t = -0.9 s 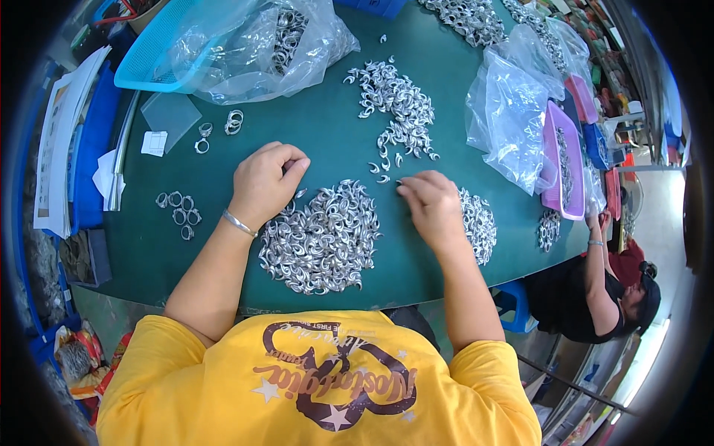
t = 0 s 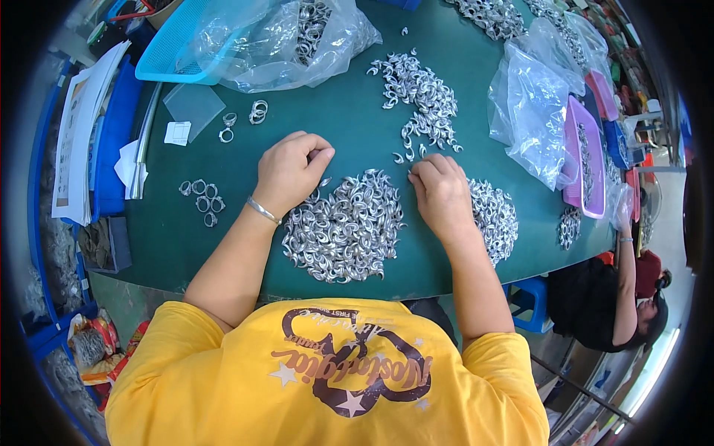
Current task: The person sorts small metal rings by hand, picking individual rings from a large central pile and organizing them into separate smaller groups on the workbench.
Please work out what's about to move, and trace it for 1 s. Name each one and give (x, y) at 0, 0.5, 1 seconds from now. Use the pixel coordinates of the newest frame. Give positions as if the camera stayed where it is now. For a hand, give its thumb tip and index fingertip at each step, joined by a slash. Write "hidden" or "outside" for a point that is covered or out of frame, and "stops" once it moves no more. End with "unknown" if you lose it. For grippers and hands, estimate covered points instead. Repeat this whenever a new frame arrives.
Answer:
small curved silver ring piece: (398, 158) (396, 163) (409, 180)
right hand: (418, 179)/(413, 169) (404, 162)/(406, 160) (430, 176)/(430, 169)

